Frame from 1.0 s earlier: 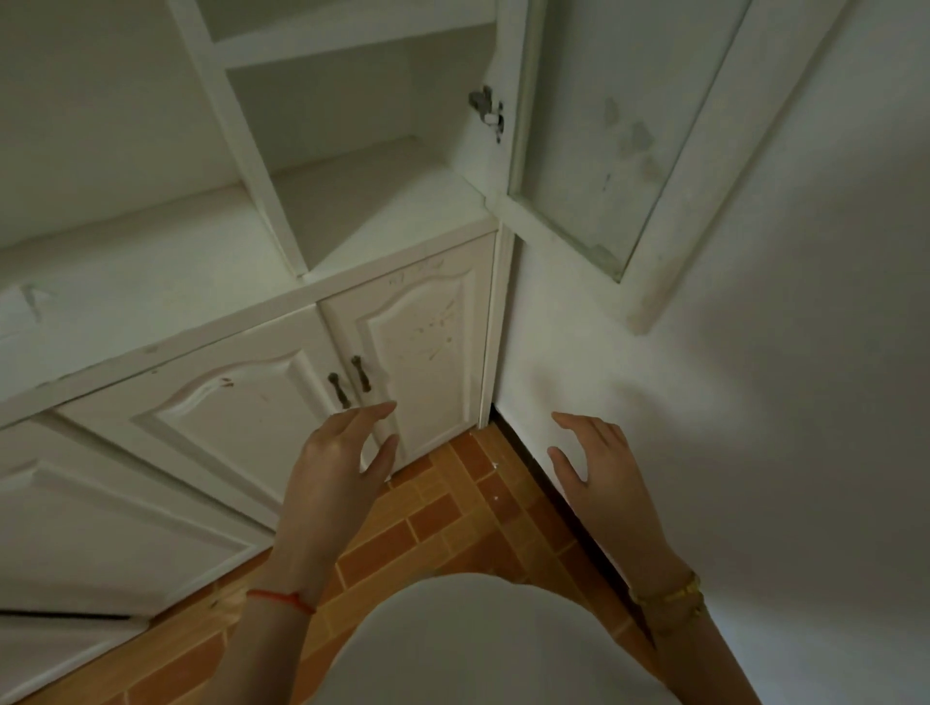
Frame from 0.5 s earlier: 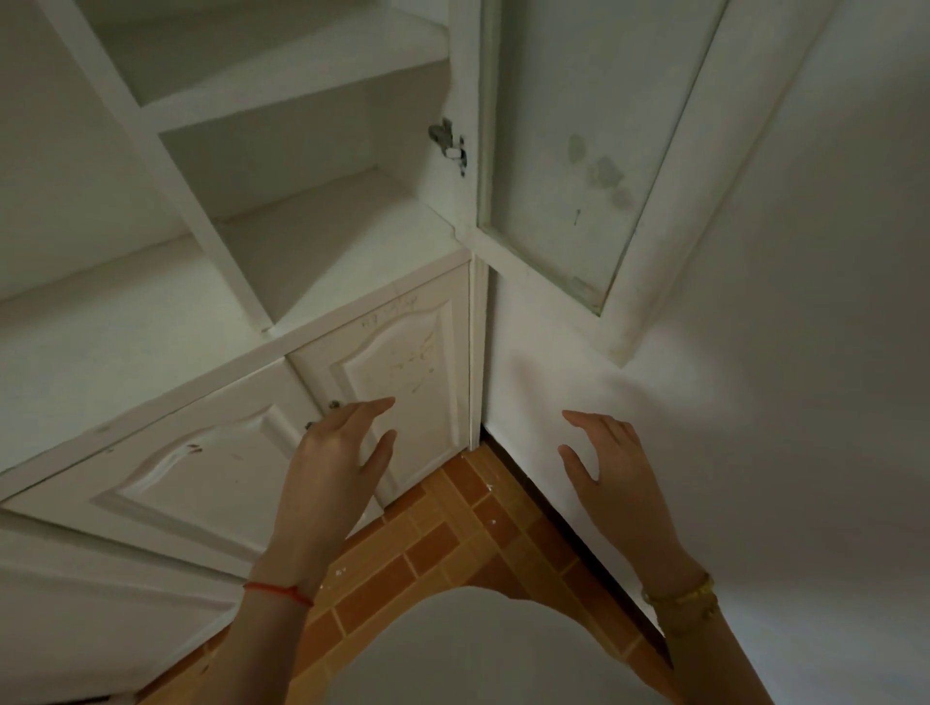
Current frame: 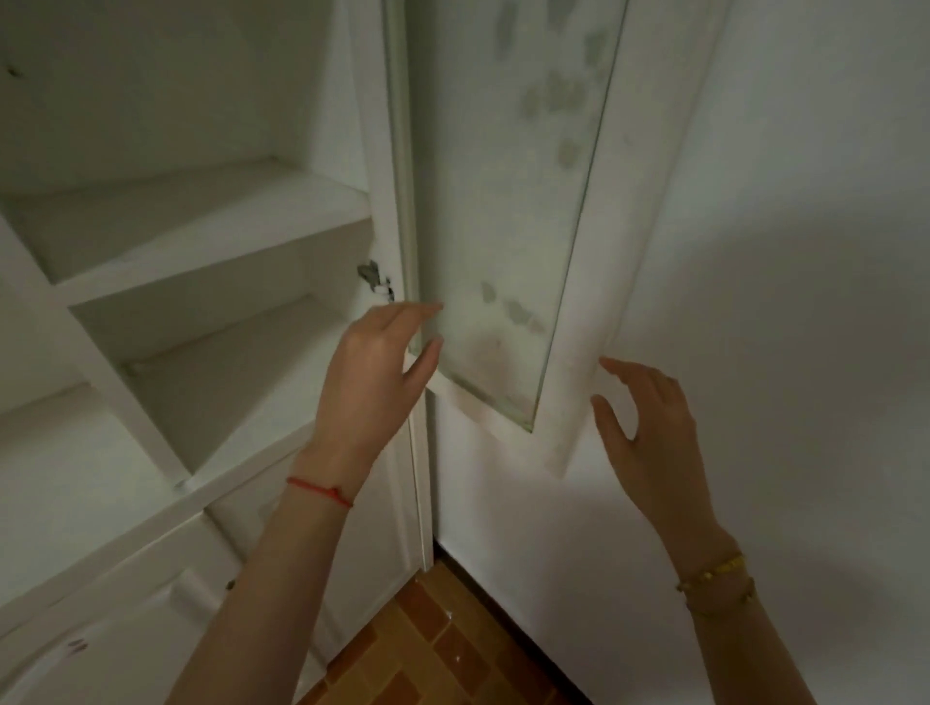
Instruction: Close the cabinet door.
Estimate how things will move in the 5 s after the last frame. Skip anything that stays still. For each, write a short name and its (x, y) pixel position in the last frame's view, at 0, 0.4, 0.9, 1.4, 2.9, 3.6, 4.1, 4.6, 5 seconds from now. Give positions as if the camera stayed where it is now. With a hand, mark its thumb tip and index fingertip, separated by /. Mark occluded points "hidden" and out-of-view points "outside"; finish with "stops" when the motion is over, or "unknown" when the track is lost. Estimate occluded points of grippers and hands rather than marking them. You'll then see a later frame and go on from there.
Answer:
white glass cabinet door with cartoon character stickers: (530, 145) (530, 145) outside outside outside outside outside outside hidden
left hand: (431, 342)/(433, 307) (615, 49)/outside (655, 78)/outside (442, 96)/outside outside outside outside outside unknown
right hand: (599, 399)/(605, 364) (636, 250)/(660, 210) (618, 262)/(646, 218) (425, 316)/(459, 254) (32, 260)/(32, 175) (99, 313)/(84, 247) (159, 539)/(134, 487) outside outside

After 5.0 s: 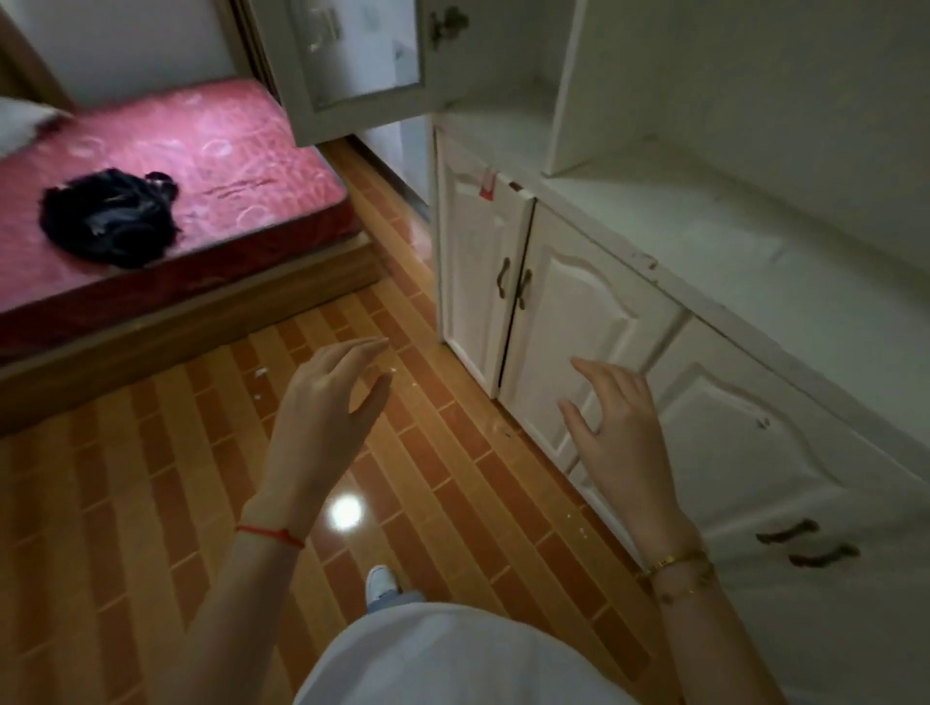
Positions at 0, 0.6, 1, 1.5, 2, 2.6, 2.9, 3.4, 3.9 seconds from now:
white glass cabinet door with small stickers and a scratched frame: (356, 51) (356, 51) (356, 51) (356, 51) outside outside outside outside outside
left hand: (386, 382)/(387, 345) (201, 230)/(202, 202) (206, 97)/(199, 69) outside outside outside outside outside outside
right hand: (566, 402)/(575, 362) (369, 243)/(377, 213) (336, 131)/(343, 100) outside outside outside outside outside outside

